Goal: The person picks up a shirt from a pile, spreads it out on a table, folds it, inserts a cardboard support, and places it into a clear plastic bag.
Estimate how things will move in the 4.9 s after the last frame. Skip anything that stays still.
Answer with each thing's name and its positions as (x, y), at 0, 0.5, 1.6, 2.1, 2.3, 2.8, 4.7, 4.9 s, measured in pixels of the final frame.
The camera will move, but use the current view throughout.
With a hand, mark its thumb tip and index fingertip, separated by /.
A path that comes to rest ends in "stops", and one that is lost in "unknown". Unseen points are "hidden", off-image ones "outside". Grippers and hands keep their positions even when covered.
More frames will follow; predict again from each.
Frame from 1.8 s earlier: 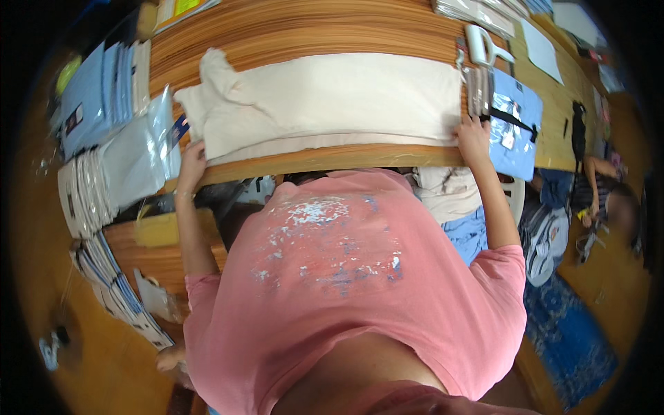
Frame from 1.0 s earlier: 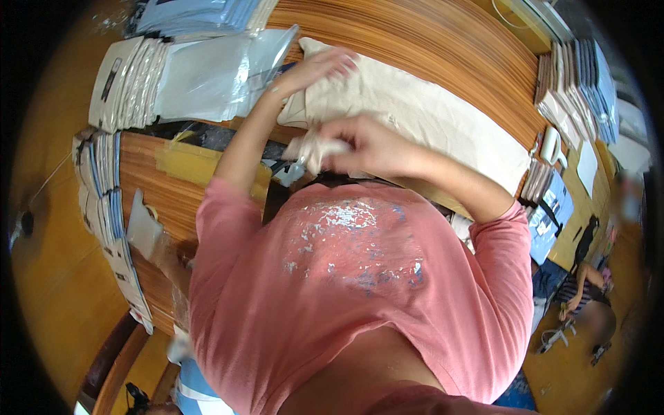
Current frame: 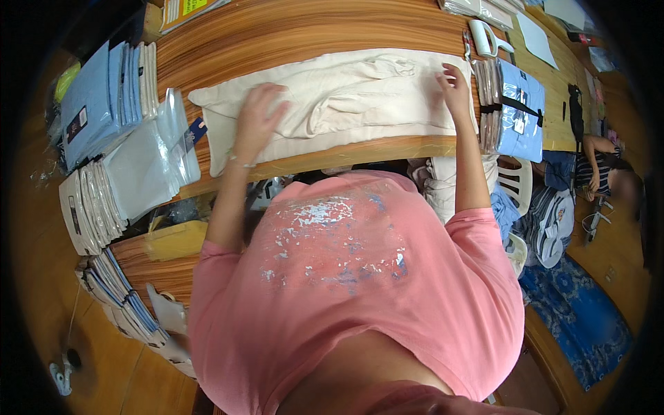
cream shirt with navy hang tag: (337, 102) (345, 101) (321, 102) (321, 105) (322, 102) (317, 106) (308, 109) (357, 122)
small thread snips with white cord: (467, 44) (467, 44) (467, 44) (467, 44) (470, 43) (425, 62) (444, 42) (444, 42)
left hand: (288, 102)/(282, 87) (396, 114)/(394, 93) (362, 93)/(350, 78) (364, 89)/(358, 89) (355, 91)/(353, 94) (362, 98)/(360, 102) (402, 131)/(389, 109) (357, 144)/(365, 135)
right hand: (436, 78)/(445, 67) (450, 99)/(459, 91) (415, 99)/(411, 90) (420, 76)/(420, 65) (446, 48)/(457, 40) (424, 70)/(422, 60) (416, 77)/(393, 76) (414, 96)/(386, 93)

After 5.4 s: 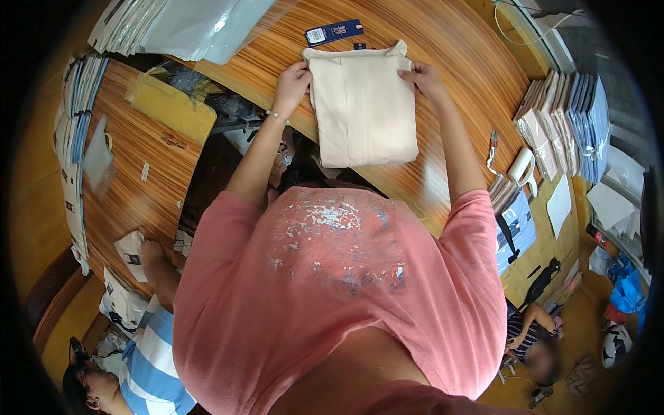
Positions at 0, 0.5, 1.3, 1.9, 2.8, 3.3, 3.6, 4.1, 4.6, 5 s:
cream shirt with navy hang tag: (363, 108) (364, 104) (367, 93) (380, 122) stops
small thread snips with white cord: (493, 143) (493, 143) (493, 143) (493, 143) (493, 143) (493, 143) (493, 143) (488, 138) (461, 116) (409, 99)
left hand: (310, 70)/(313, 65) (310, 59)/(316, 56) (321, 47)/(315, 46) (309, 147)/(315, 148) (320, 115)/(317, 116) (374, 57)/(371, 60) (387, 77)/(391, 62) (374, 96)/(380, 87) (384, 87)/(382, 81) (384, 89)/(382, 85)
right hand: (398, 68)/(405, 68) (396, 56)/(393, 55) (404, 49)/(406, 47) (395, 191)/(393, 187) (401, 174)/(404, 171) (423, 124)/(433, 115) (465, 128)/(480, 125) (479, 138)/(491, 137) (453, 121)/(462, 115) (399, 104)/(411, 98)

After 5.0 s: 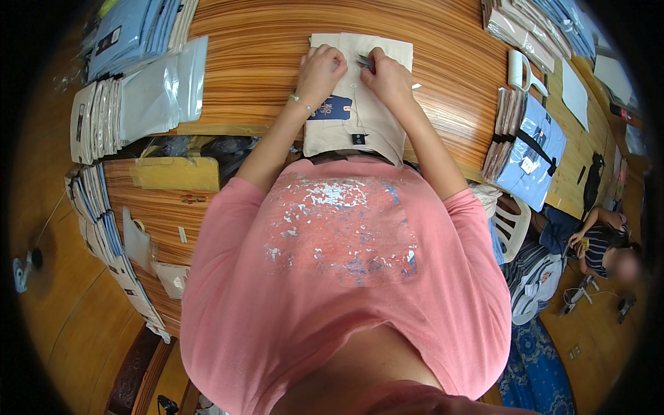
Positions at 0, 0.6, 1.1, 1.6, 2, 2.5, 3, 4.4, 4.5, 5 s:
small thread snips with white cord: (366, 62) (364, 62) (386, 57) (379, 69) (365, 71) (458, 72) (464, 76) stops
left hand: (344, 64)/(341, 62) (352, 64)/(349, 61) (364, 73)/(361, 70) (360, 63)/(356, 60) (359, 61)/(354, 60) (319, 120)/(327, 95) (321, 94)/(317, 86) (202, 83)/(205, 75) (175, 82)/(167, 72) (124, 97)/(122, 99)
right hand: (366, 70)/(374, 59) (363, 67)/(374, 52) (378, 62)/(393, 47) (375, 76)/(387, 58) (363, 78)/(373, 59) (443, 72)/(456, 68) (335, 114)/(335, 95) (249, 98)/(242, 89) (220, 106)/(212, 98) (172, 108)/(167, 93)

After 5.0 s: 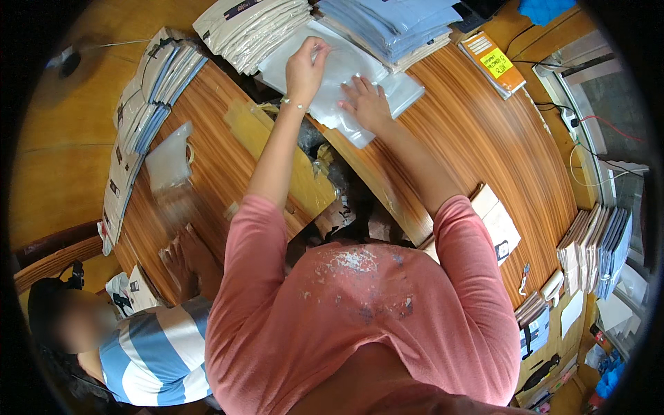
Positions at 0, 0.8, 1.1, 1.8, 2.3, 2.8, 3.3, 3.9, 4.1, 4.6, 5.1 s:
cream shirt with navy hang tag: (488, 226) (488, 226) (488, 226) (488, 226) (488, 226) (488, 226) (488, 226) (488, 226) (488, 226) (477, 245) (473, 243)
clear plastic bag: (337, 78) (436, 166) (481, 193) (535, 212) (536, 196) (535, 178) (525, 194) (522, 177) (523, 177) (517, 187) (473, 226)
left hand: (331, 50)/(326, 48) (439, 193)/(434, 191) (461, 111)/(494, 133) (504, 160)/(505, 159) (520, 194)/(522, 185) (508, 176)/(500, 185) (485, 180)/(482, 168) (485, 174)/(484, 168) (483, 177)/(484, 169) (467, 190)/(475, 176) (419, 239)/(432, 227)
right hand: (339, 104)/(344, 85) (426, 162)/(431, 137) (497, 188)/(487, 176) (551, 238)/(547, 233) (539, 211)/(543, 207) (543, 213)/(536, 204) (517, 233)/(517, 227) (511, 222)/(511, 224) (511, 223)/(510, 223) (504, 237)/(502, 233) (457, 283)/(457, 279)

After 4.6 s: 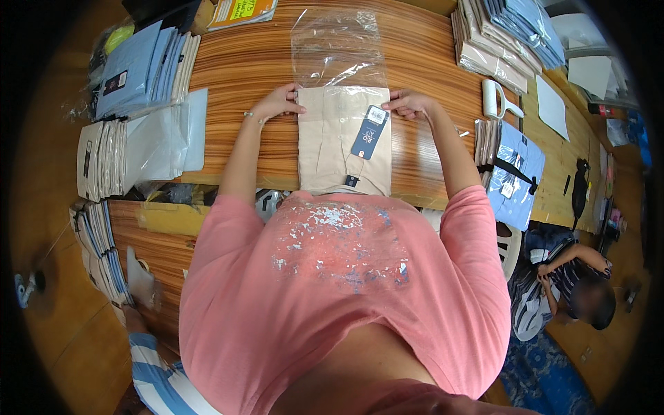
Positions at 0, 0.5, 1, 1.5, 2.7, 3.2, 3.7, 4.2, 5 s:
cream shirt with navy hang tag: (344, 140) (341, 142) (340, 145) (347, 102) (359, 83) (357, 73) (355, 76) (355, 76) (353, 84)
clear plastic bag: (340, 60) (339, 128) (339, 143) (345, 109) (360, 92) (360, 84) (359, 86) (357, 87) (354, 95)
left hand: (305, 110)/(307, 91) (304, 181)/(311, 162) (303, 199)/(304, 196) (327, 168)/(327, 124) (344, 146)/(350, 135) (361, 136)/(360, 119) (364, 142)/(360, 118) (364, 141)/(362, 121) (331, 153)/(330, 142)
right hand: (383, 107)/(382, 105) (381, 183)/(380, 180) (381, 201)/(385, 204) (371, 159)/(376, 161) (363, 137)/(356, 125) (369, 109)/(361, 96) (362, 106)/(357, 94) (360, 105)/(355, 93) (350, 135)/(345, 119)

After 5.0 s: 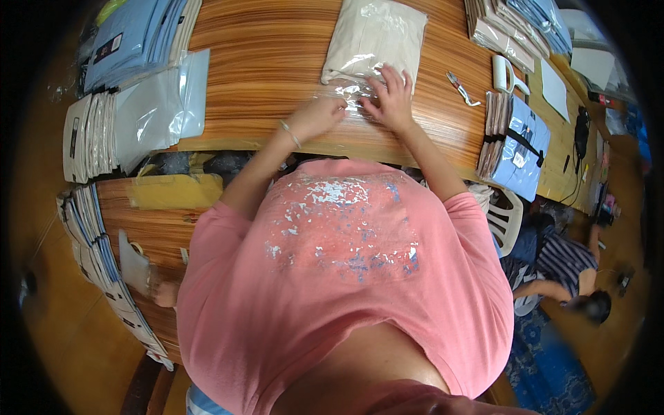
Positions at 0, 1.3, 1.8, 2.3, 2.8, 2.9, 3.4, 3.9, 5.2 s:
clear plastic bag: (371, 56) (369, 69) (370, 66) (370, 70) (370, 69) (370, 69) (371, 66) (372, 72) (367, 73)
left hand: (346, 114)/(344, 104) (372, 91)/(392, 81) (373, 91)/(391, 80) (372, 90)/(391, 79) (371, 90)/(391, 79) (371, 90)/(391, 79) (399, 96)/(414, 90) unknown
right hand: (365, 97)/(363, 79) (339, 139)/(336, 131) (381, 118)/(382, 115) (380, 133)/(380, 130) (379, 142)/(377, 134) (379, 143)/(378, 135) (391, 134)/(389, 124) (391, 150)/(393, 143) (416, 139)/(417, 130)

